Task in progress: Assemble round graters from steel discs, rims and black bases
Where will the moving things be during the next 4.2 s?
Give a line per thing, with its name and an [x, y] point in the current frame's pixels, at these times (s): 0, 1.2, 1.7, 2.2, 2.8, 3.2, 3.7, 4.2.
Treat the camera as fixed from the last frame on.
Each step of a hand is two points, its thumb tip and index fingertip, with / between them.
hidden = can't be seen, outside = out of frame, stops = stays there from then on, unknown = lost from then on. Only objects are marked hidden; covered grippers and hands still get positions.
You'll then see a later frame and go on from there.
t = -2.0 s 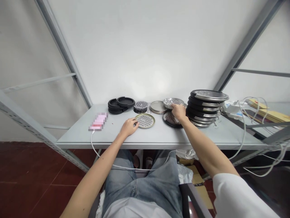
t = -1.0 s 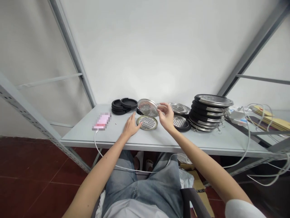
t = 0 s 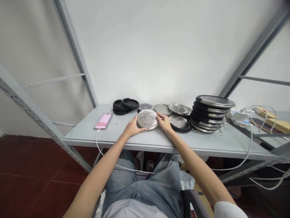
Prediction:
left hand: [147, 129]/[140, 113] [147, 130]/[142, 120] stops
right hand: [156, 115]/[155, 113] [154, 120]/[154, 118] stops

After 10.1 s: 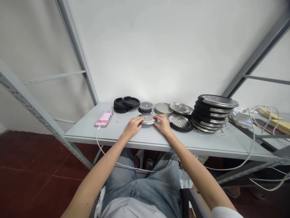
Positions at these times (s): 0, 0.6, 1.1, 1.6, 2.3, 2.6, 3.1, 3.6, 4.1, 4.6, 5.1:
left hand: [141, 124]/[144, 119] [143, 125]/[146, 119] [145, 125]/[147, 120] [145, 125]/[144, 116] [145, 125]/[145, 117] [144, 125]/[146, 119] [144, 125]/[146, 117] [146, 125]/[144, 118] [146, 126]/[144, 118] [146, 127]/[140, 115] [145, 127]/[141, 114]
right hand: [155, 122]/[152, 118] [154, 122]/[152, 117] [154, 122]/[152, 118] [155, 121]/[154, 117] [151, 123]/[150, 118] [150, 124]/[150, 120] [150, 125]/[149, 119] [150, 125]/[148, 120] [148, 128]/[149, 122] [154, 120]/[155, 116] [155, 120]/[154, 116]

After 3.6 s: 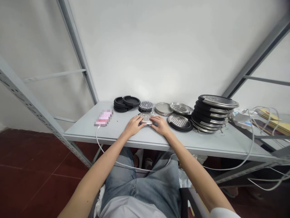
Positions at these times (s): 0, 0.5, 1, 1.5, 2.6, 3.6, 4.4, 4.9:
right hand: [150, 124]/[149, 119] [149, 127]/[149, 121] [154, 120]/[155, 115] [155, 120]/[154, 116] [150, 123]/[149, 117] [150, 124]/[150, 117] [150, 125]/[149, 119] [150, 122]/[149, 119]

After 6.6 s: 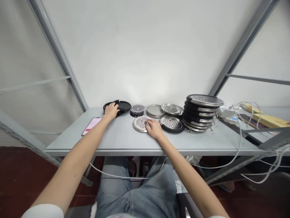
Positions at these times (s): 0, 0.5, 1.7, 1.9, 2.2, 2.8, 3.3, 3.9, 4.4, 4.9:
round black base: [111, 107] [113, 104] [123, 125] [125, 124] [129, 125] [132, 126] [133, 127] [135, 127] [137, 127] [138, 126]
left hand: [119, 109]/[119, 108] [115, 108]/[115, 106] [124, 131]/[122, 124] [127, 130]/[127, 124] [129, 128]/[131, 127] [131, 121]/[134, 117] [132, 124]/[136, 123] [135, 125]/[131, 118] [137, 133]/[134, 119] [138, 133]/[136, 122]
right hand: [146, 124]/[144, 123] [147, 124]/[144, 123] [142, 130]/[143, 125] [142, 129]/[143, 126] [143, 125]/[142, 122] [140, 131]/[138, 127] [145, 123]/[144, 120] [143, 127]/[145, 119] [147, 123]/[147, 119] [147, 123]/[147, 120]

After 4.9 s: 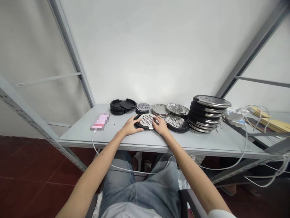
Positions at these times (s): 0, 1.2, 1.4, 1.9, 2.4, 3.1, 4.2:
left hand: [143, 130]/[141, 119] [142, 129]/[139, 115] [142, 129]/[138, 116] [142, 130]/[138, 116] [141, 125]/[138, 116] [139, 122]/[136, 116] [142, 127]/[138, 116]

